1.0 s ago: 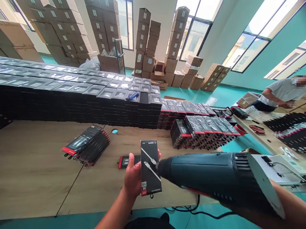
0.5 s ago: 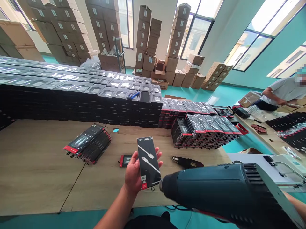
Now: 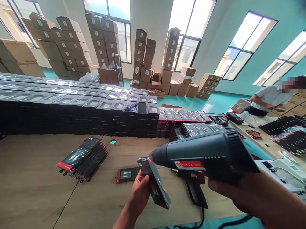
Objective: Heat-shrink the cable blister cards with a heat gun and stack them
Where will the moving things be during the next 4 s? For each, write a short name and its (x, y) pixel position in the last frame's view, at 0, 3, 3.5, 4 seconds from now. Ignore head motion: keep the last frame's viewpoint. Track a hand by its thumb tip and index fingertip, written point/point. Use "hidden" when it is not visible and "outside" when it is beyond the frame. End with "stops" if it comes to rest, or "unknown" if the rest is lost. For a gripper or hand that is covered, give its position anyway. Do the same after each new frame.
teal heat gun: (201, 156) (213, 173) (215, 170) (237, 175)
black and red cable box: (154, 183) (155, 183) (156, 187) (155, 192)
left hand: (149, 176)/(149, 171) (137, 164)/(160, 163) (138, 166)/(162, 165) (136, 170)/(162, 169)
right hand: (208, 183)/(203, 176) (225, 198)/(213, 178) (231, 197)/(220, 185) (246, 198)/(238, 187)

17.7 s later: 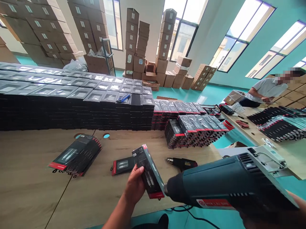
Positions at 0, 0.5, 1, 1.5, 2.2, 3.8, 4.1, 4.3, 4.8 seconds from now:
teal heat gun: hidden hidden (219, 160) (202, 157) hidden (197, 157) (198, 193) (201, 190) (213, 179)
black and red cable box: (149, 172) (141, 164) (148, 179) (152, 178) (150, 173) (152, 191) (150, 179) stops
left hand: (145, 167)/(145, 162) (134, 165)/(134, 150) (129, 165)/(148, 161) (136, 163)/(155, 164) (132, 161)/(153, 157) (136, 168)/(161, 171) (134, 165)/(159, 167) (131, 163)/(156, 162) (135, 163)/(157, 163)

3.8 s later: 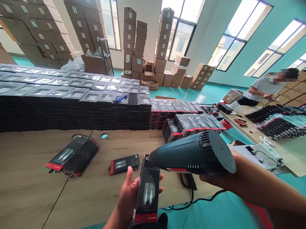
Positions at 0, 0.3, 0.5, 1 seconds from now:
teal heat gun: (191, 155) (192, 191) (195, 188) (206, 177)
black and red cable box: (148, 190) (147, 178) stops
left hand: (133, 167)/(157, 170) (131, 164)/(155, 166) (128, 163)/(152, 162) (132, 162)/(153, 162)
right hand: (202, 176)/(205, 177) (204, 206)/(198, 193) unknown

